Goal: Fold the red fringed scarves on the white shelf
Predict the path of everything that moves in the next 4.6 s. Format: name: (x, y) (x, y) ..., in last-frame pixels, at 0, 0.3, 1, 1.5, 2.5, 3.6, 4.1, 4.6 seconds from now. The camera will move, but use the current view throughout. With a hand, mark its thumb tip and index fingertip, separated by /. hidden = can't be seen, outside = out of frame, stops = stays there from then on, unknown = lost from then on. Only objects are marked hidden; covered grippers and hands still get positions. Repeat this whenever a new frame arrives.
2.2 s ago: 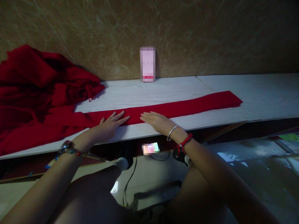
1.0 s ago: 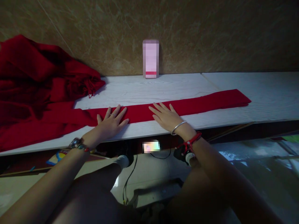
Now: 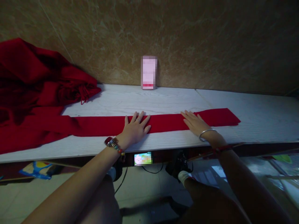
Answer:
right hand: (184, 120)/(179, 113) (206, 117)/(202, 111) (176, 132)/(167, 126) (179, 130)/(170, 126) (180, 130)/(171, 127) (180, 125)/(171, 123) (179, 127)/(173, 126) (177, 125)/(174, 126)

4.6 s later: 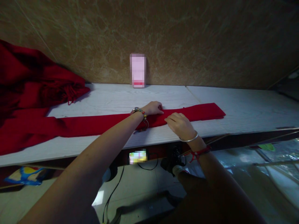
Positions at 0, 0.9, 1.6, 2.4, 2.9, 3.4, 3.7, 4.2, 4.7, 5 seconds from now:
red fringed scarf: (110, 123) (110, 123) (112, 116) (151, 116) (127, 110) (83, 116) (84, 118) (91, 118) (90, 119) (94, 119)
left hand: (162, 114)/(162, 111) (163, 112)/(164, 110) (189, 85)/(193, 84) (211, 119)/(212, 109) (164, 122)/(171, 116) (143, 119)/(151, 115) (145, 118)/(150, 113) (141, 118)/(148, 109) (148, 119)/(150, 108) (151, 123)/(151, 108)
right hand: (167, 121)/(165, 122) (169, 122)/(168, 125) (204, 97)/(197, 96) (226, 113)/(218, 108) (188, 121)/(180, 116) (171, 119)/(164, 113) (173, 118)/(166, 113) (172, 121)/(166, 115) (160, 111)/(159, 104) (161, 112)/(158, 106)

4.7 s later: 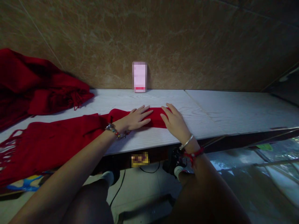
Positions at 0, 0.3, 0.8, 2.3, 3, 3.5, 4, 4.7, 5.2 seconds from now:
left hand: (151, 122)/(152, 112) (153, 126)/(153, 112) (153, 117)/(153, 111) (157, 126)/(160, 118) stops
right hand: (163, 115)/(160, 108) (163, 116)/(159, 110) (167, 115)/(164, 106) (177, 117)/(176, 111) (173, 116)/(168, 112) (180, 116)/(175, 109) (175, 119)/(171, 112) (178, 113)/(174, 109) (176, 112)/(173, 109)

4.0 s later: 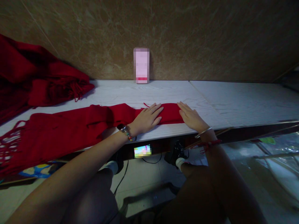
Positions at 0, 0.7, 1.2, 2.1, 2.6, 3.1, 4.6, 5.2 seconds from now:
right hand: (179, 111)/(175, 104) (182, 105)/(178, 100) (180, 103)/(176, 100) (177, 110)/(176, 102) (175, 117)/(178, 99) (175, 121)/(183, 96) (181, 117)/(177, 102) (182, 107)/(179, 97)

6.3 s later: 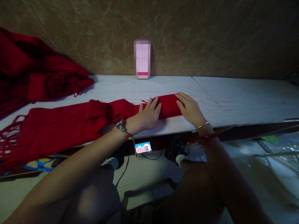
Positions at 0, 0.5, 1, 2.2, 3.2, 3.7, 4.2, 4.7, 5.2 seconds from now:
red fringed scarf: (106, 113) (106, 112) (106, 112) (106, 113) (117, 117) (125, 115) (129, 113) (131, 117) (130, 117)
left hand: (153, 118)/(160, 104) (164, 116)/(160, 104) (164, 111)/(157, 102) (158, 118)/(157, 104) (165, 121)/(162, 109) (165, 123)/(163, 111) unknown
right hand: (178, 101)/(172, 95) (174, 106)/(169, 98) (178, 103)/(173, 94) (170, 113)/(162, 108) (186, 106)/(185, 98) (193, 107)/(190, 99) (193, 104)/(191, 97) (152, 118)/(145, 110) (141, 115)/(135, 112)

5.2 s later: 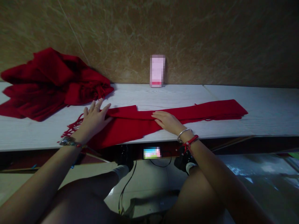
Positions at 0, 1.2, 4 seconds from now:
red fringed scarf: (144, 122) (144, 123) (128, 124)
left hand: (112, 115)/(109, 105) (110, 116)/(109, 102) (53, 115)/(43, 113)
right hand: (155, 120)/(148, 117) (158, 119)/(151, 117) (150, 124)/(143, 119)

